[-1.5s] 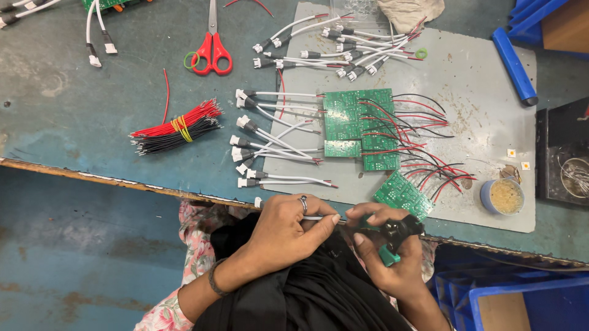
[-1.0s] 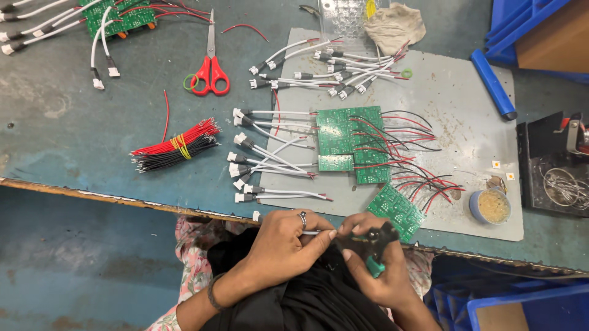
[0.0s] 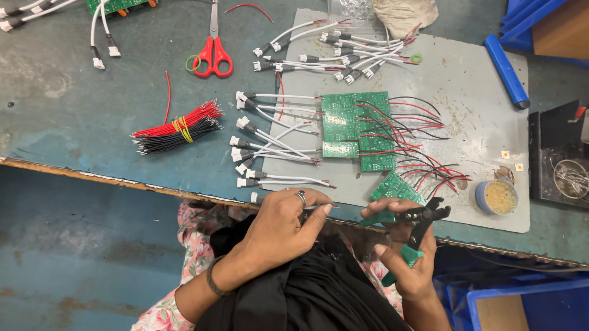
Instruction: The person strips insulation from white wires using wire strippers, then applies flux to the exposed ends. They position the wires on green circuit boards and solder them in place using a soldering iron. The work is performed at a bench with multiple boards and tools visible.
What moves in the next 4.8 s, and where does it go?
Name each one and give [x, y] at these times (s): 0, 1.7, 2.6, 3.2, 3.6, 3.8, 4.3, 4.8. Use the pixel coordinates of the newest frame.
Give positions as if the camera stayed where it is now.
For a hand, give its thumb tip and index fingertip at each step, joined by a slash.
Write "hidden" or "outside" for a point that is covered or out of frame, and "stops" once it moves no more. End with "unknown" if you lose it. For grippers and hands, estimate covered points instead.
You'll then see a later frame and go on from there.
green-handled wire stripper: [412, 228] [356, 197] [359, 196] [388, 219] [385, 204] [384, 203] [402, 184] [428, 202]
white connector cable: [299, 208] [248, 112] [314, 244] [311, 234] [310, 229] [313, 226] hidden hidden
left hand: [325, 209]/[326, 204] [287, 125]/[294, 117] [341, 258]/[341, 249] [325, 229]/[328, 230] [338, 240]/[337, 233] [339, 237]/[336, 232] [335, 237]/[333, 234] [326, 193]/[325, 185]
right hand: [376, 248]/[393, 207] [354, 205]/[363, 166] [362, 204]/[380, 175] [401, 243]/[375, 190] [399, 201]/[364, 183] [400, 200]/[362, 181] [409, 249]/[386, 165] [427, 232]/[409, 180]

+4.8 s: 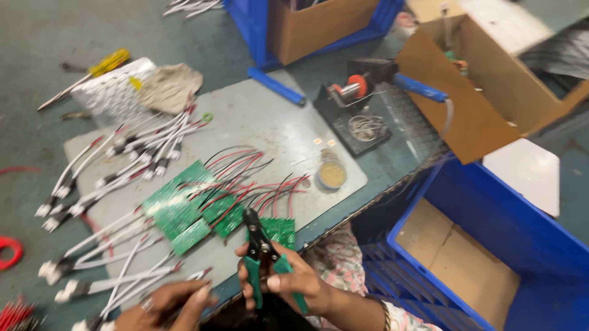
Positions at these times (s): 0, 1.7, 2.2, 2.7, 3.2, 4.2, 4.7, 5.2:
green-handled wire stripper: [262, 255] [244, 282] [241, 286] [234, 291] [240, 291] [234, 312] [234, 311] [235, 306]
white connector cable: hidden hidden [163, 319] [153, 328] [153, 330] outside outside outside
right hand: [272, 284]/[241, 245] [252, 309]/[224, 284] [252, 320]/[221, 279] [251, 327]/[218, 285] [252, 329]/[226, 281] outside/[216, 312] outside/[218, 307] outside/[216, 307]

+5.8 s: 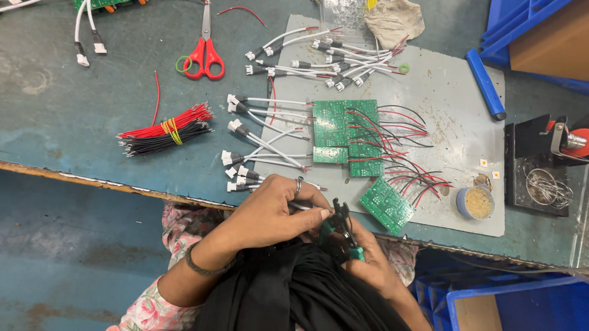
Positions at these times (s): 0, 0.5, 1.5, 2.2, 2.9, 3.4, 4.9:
green-handled wire stripper: [340, 232] [340, 227] [337, 227] [339, 226] [348, 223] [369, 222] [376, 219]
white connector cable: [291, 204] [291, 205] [296, 205] [296, 204] [286, 206] [283, 192] [289, 184]
left hand: [325, 214]/[327, 218] [326, 212]/[328, 211] [329, 207]/[323, 211] [328, 207]/[324, 210] [321, 207]/[319, 206] [333, 202]/[331, 187] [303, 131]/[301, 124]
right hand: [348, 266]/[325, 216] [347, 269]/[321, 216] [342, 267]/[324, 212] [339, 263]/[328, 207] [349, 267]/[332, 210] [365, 262]/[352, 205] [368, 257]/[355, 202]

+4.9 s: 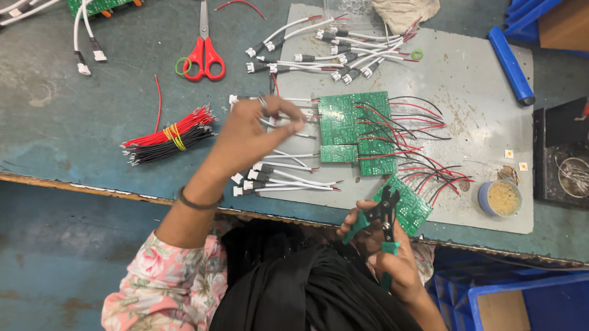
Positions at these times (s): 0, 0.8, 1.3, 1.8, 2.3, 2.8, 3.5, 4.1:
green-handled wire stripper: [383, 221] [398, 228] [393, 226] [391, 225] [400, 218] [345, 234] stops
white connector cable: hidden [300, 203] [293, 215] [291, 214] [282, 216] [289, 225] stops
left hand: [300, 131]/[298, 124] [332, 201]/[336, 192] [326, 210]/[331, 205] [323, 212]/[328, 212] [316, 209]/[314, 207] [326, 216]/[324, 213] stops
right hand: [375, 262]/[361, 202] [383, 272]/[370, 208] [386, 276]/[367, 207] [385, 277]/[365, 208] [389, 266]/[370, 201] [351, 274]/[329, 217] [347, 271]/[332, 216] [345, 266]/[333, 218]

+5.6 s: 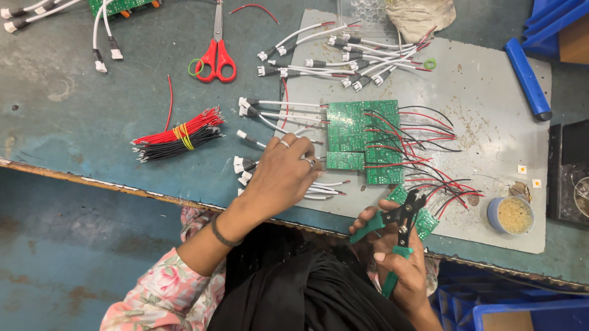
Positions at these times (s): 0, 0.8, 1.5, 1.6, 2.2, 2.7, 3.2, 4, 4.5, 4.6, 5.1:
green-handled wire stripper: [401, 223] [403, 211] [384, 213] [387, 212] [400, 205] [399, 207] [382, 216] [391, 216] [377, 217] [371, 212] [349, 222]
white connector cable: [285, 179] [295, 198] stops
white connector cable: hidden [307, 160] [311, 170] [310, 171] [308, 171] [311, 173] [311, 174] [313, 178] [316, 185] [313, 186] [268, 221]
left hand: [319, 175]/[317, 169] [341, 167]/[344, 157] [347, 180]/[349, 172] [347, 183]/[352, 172] [346, 185]/[347, 178] [347, 181]/[346, 173] [345, 182]/[345, 174] [345, 184]/[349, 176] [334, 188]/[348, 177] [333, 189]/[348, 176] [293, 215]/[298, 203]
right hand: [380, 258]/[381, 204] [372, 229]/[383, 191] [370, 230]/[371, 178] [373, 231]/[374, 178] [379, 241]/[378, 186] [376, 243]/[375, 187] [366, 240]/[365, 187] [369, 247]/[375, 192] [368, 254]/[359, 197] [360, 253]/[350, 199] [347, 264]/[328, 209]

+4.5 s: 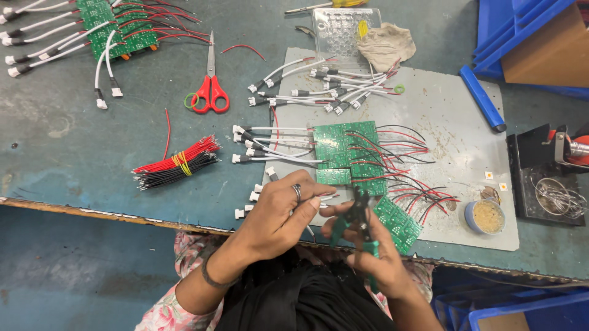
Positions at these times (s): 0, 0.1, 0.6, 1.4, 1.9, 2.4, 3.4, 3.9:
green-handled wire stripper: [359, 225] [353, 222] [335, 232] [442, 235] [412, 234] [404, 244] [356, 263] [356, 264]
white connector cable: [302, 199] [299, 200] [258, 239] [288, 230] [315, 239] stops
left hand: [318, 199]/[329, 189] [317, 199]/[329, 187] [282, 229]/[286, 218] [323, 219]/[326, 211] [356, 235]/[354, 229] [352, 243]/[355, 237] [345, 237]/[343, 239] [347, 238]/[345, 238]
right hand: [354, 260]/[341, 209] [347, 261]/[333, 212] [336, 272]/[314, 222] [417, 246]/[423, 213] [369, 240]/[389, 220] [367, 243]/[377, 229] [360, 298]/[345, 240] [357, 295]/[346, 238]

